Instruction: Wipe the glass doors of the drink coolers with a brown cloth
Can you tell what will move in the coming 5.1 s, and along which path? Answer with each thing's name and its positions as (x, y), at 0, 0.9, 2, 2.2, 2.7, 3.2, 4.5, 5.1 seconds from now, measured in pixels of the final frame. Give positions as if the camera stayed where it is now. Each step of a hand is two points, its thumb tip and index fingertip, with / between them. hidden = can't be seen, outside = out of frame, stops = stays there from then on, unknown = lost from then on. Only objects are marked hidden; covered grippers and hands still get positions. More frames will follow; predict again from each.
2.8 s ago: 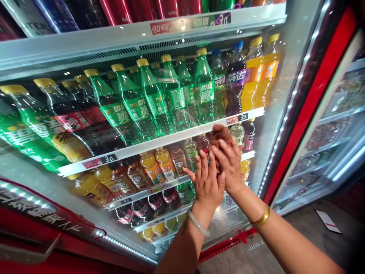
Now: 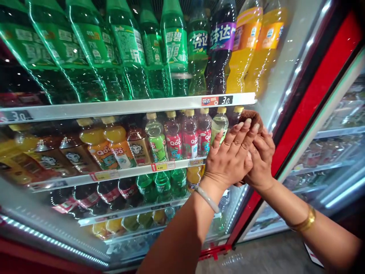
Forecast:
brown cloth: (250, 133) (251, 139) (252, 158) (251, 137) (248, 151) (241, 158) (237, 172) (241, 160)
left hand: (248, 154)/(255, 127) (247, 154)/(252, 127) (240, 160)/(246, 136) (240, 160)/(243, 137) (233, 158)/(232, 140) (229, 168)/(232, 147) (232, 180)/(227, 161) (226, 186)/(231, 167)
right hand: (243, 151)/(246, 139) (242, 156)/(247, 142) (242, 166)/(246, 154) (244, 155)/(256, 139) (245, 159)/(245, 146) (240, 169)/(243, 155) (235, 180)/(228, 172) (232, 176)/(239, 164)

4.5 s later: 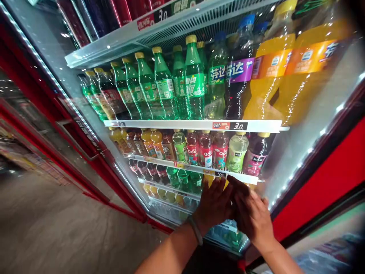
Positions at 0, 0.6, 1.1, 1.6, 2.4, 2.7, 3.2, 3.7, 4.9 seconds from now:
brown cloth: (239, 196) (245, 187) (241, 181) (229, 188) (235, 213) (236, 212) (236, 211) (226, 213) (197, 206)
left hand: (231, 201)/(230, 183) (225, 203)/(229, 189) (237, 230)/(243, 199) (235, 218)/(238, 199) (238, 211)/(240, 199) (237, 212)/(242, 200) (236, 211)/(240, 199) (225, 210)/(229, 201) (196, 204)/(194, 193)

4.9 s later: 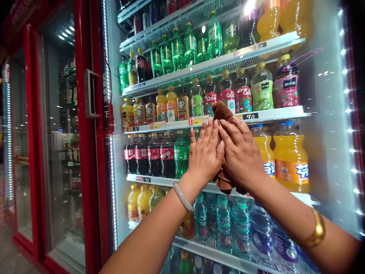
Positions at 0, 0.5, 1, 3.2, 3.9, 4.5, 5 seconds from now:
brown cloth: (226, 146) (207, 161) (204, 159) (207, 151) (177, 161) (173, 172) (165, 160)
left hand: (224, 143)/(219, 122) (192, 139)/(191, 120) (187, 140)/(183, 121) (204, 160)/(203, 136) (163, 150)/(162, 131) (155, 150)/(153, 133) (154, 149)/(153, 132)
right hand: (224, 145)/(219, 123) (204, 152)/(192, 140) (199, 152)/(190, 141) (187, 259)/(180, 244) (176, 163)/(166, 149) (167, 170)/(156, 163) (159, 157)/(149, 148)

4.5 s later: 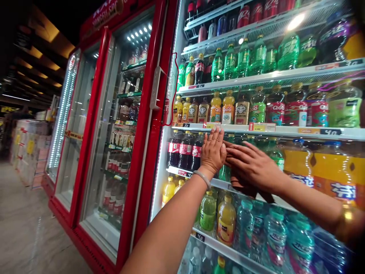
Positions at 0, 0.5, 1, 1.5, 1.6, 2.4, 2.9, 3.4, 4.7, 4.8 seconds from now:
brown cloth: (244, 169) (235, 157) (226, 157) (217, 148) (212, 141) (209, 157) (195, 161) (189, 157) (223, 170) (224, 174)
left hand: (224, 145)/(223, 130) (223, 145)/(223, 129) (208, 146)/(207, 131) (202, 144)/(201, 129) (201, 143)/(198, 127) (195, 146)/(189, 132) (176, 153)/(170, 140) (175, 153)/(170, 140) (205, 175)/(198, 161) (207, 179)/(201, 165)
right hand: (234, 167)/(223, 158) (226, 152)/(217, 143) (219, 154)/(213, 148) (209, 145)/(201, 138) (205, 139)/(200, 129) (201, 153)/(195, 148) (187, 159)/(179, 151) (181, 154)/(176, 147) (216, 170)/(210, 160) (220, 176)/(215, 164)

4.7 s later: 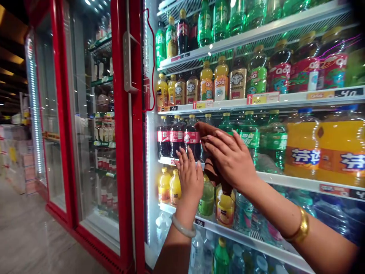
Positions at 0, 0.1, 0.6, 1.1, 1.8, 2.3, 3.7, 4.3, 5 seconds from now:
brown cloth: (217, 156) (219, 159) (230, 181) (266, 191) (364, 214) (357, 222) outside outside outside
left hand: (197, 164)/(188, 148) (201, 168)/(192, 152) (219, 183)/(214, 165) (246, 191)/(245, 169) (281, 204)/(275, 181) (300, 216)/(298, 189) (334, 242)/(343, 207) (346, 255)/(361, 221) (349, 264)/outside
right hand: (209, 157)/(201, 145) (214, 162)/(207, 150) (233, 187)/(224, 171) (264, 198)/(255, 179) (340, 217)/(350, 197) (333, 226)/(339, 208) (354, 250)/(359, 229) outside outside

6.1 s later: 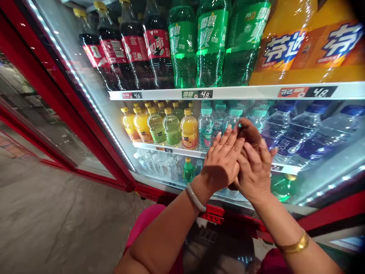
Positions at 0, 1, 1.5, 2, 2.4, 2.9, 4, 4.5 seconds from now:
brown cloth: (246, 146) (221, 143) (210, 141) (200, 147) (203, 182) (199, 153) (179, 145) (182, 148)
left hand: (234, 157)/(245, 133) (201, 160)/(197, 138) (214, 179)/(220, 155) (197, 154)/(202, 142) (202, 171)/(204, 164) (211, 165)/(205, 144) (194, 157)/(188, 141) (196, 159)/(189, 144)

